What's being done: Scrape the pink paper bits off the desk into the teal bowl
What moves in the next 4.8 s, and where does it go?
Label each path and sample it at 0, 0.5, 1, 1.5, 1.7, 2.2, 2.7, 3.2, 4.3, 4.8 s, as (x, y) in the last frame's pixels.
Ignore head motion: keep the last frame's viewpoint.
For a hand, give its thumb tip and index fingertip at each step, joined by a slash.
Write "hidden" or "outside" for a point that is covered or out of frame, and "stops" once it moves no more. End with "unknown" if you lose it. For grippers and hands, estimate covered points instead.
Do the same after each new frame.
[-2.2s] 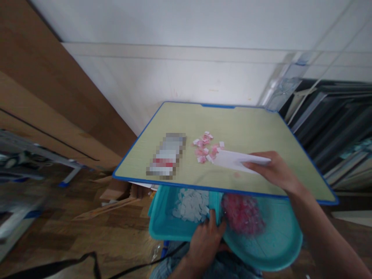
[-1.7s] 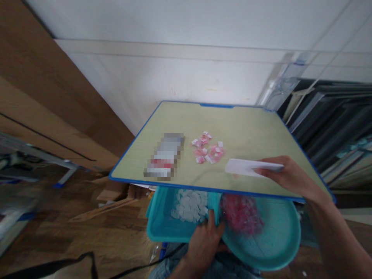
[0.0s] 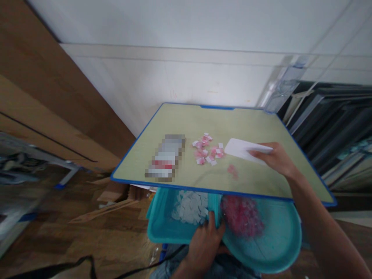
white plastic scraper: (246, 150) (244, 145) (255, 159) (244, 149) (247, 153) (252, 148) (239, 156) (234, 170) (270, 201) (276, 210)
left hand: (225, 254)/(224, 222) (225, 255)/(224, 222) (225, 253)/(224, 222) (224, 253)/(223, 222) (225, 253)/(223, 223) (225, 253)/(224, 222) (225, 253)/(223, 222) (224, 254)/(222, 222) (222, 249)/(222, 222) (222, 246)/(222, 223)
right hand: (249, 153)/(250, 156) (248, 148)/(253, 153) (258, 161)/(259, 165) (247, 152)/(256, 159) (253, 157)/(256, 163) (257, 152)/(260, 156) (245, 159)/(244, 160) (244, 170)/(236, 170) (295, 209)/(269, 200) (295, 221)/(276, 210)

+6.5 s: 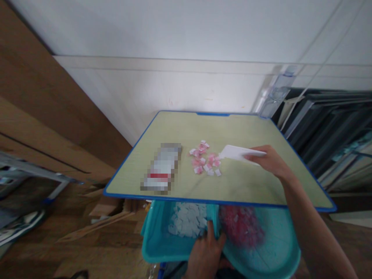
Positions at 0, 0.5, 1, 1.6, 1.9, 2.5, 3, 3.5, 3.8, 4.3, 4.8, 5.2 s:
white plastic scraper: (241, 154) (265, 174) (220, 177) (211, 187) (245, 165) (243, 173) (212, 182) (228, 168) (216, 176) (229, 172) (235, 175) (238, 178)
white paper bit: (221, 157) (236, 178) (196, 190) (190, 206) hidden hidden hidden hidden hidden hidden hidden hidden
white paper bit: (218, 172) (218, 172) (218, 172) (218, 172) (218, 172) (215, 183) (189, 196) hidden hidden hidden hidden hidden
right hand: (245, 157)/(251, 164) (272, 179)/(283, 185) (227, 181)/(234, 185) (218, 189)/(228, 193) (248, 170)/(247, 169) (246, 177)/(250, 182) (218, 186)/(224, 190) (231, 173)/(231, 175) (221, 180)/(219, 183) (233, 177)/(229, 177) (238, 177)/(235, 179) (241, 181)/(236, 184)

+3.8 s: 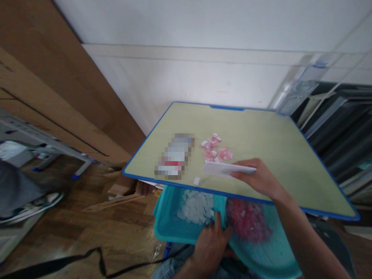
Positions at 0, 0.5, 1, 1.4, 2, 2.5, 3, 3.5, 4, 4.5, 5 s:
white plastic scraper: (227, 169) (241, 166) (246, 170) (250, 173) (219, 173) (218, 180) (246, 165) (241, 168) (243, 180) (239, 174) (228, 182)
white paper bit: hidden hidden (219, 173) (220, 175) (196, 184) (196, 190) hidden hidden hidden hidden hidden
right hand: (232, 173)/(229, 176) (245, 171)/(241, 171) (251, 172)/(247, 174) (253, 176)/(247, 179) (224, 177)/(223, 182) (223, 184)/(221, 187) (251, 169)/(248, 170) (244, 172)/(239, 172) (258, 183)/(244, 180) (250, 176)/(237, 173) (241, 179)/(231, 180)

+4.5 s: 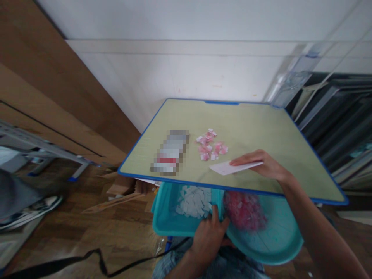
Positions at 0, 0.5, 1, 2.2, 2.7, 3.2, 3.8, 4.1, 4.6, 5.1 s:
white plastic scraper: (234, 167) (223, 176) (263, 177) (270, 177) (262, 163) (253, 149) (244, 149) (245, 146) (259, 159) (247, 153)
right hand: (244, 168)/(232, 166) (235, 171)/(225, 174) (283, 174)/(267, 179) (280, 180)/(286, 184) unknown

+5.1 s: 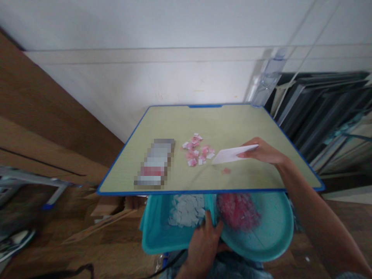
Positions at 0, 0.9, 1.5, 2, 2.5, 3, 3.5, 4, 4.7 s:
white plastic scraper: (233, 154) (257, 174) (275, 189) (239, 152) (236, 154) (249, 155) (261, 165) (246, 155) (247, 157)

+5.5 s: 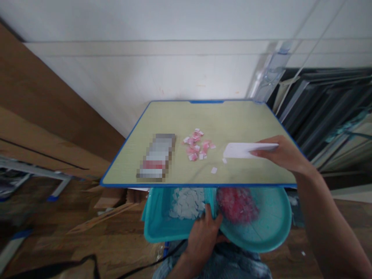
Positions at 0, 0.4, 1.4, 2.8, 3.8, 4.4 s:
white plastic scraper: (248, 150) (234, 151) (219, 162) (219, 166) (243, 143) (238, 158)
right hand: (253, 153)/(257, 158) (240, 154)/(238, 157) (224, 164)/(218, 164) (224, 169)/(220, 170) (246, 146)/(247, 148) (243, 161)/(240, 160)

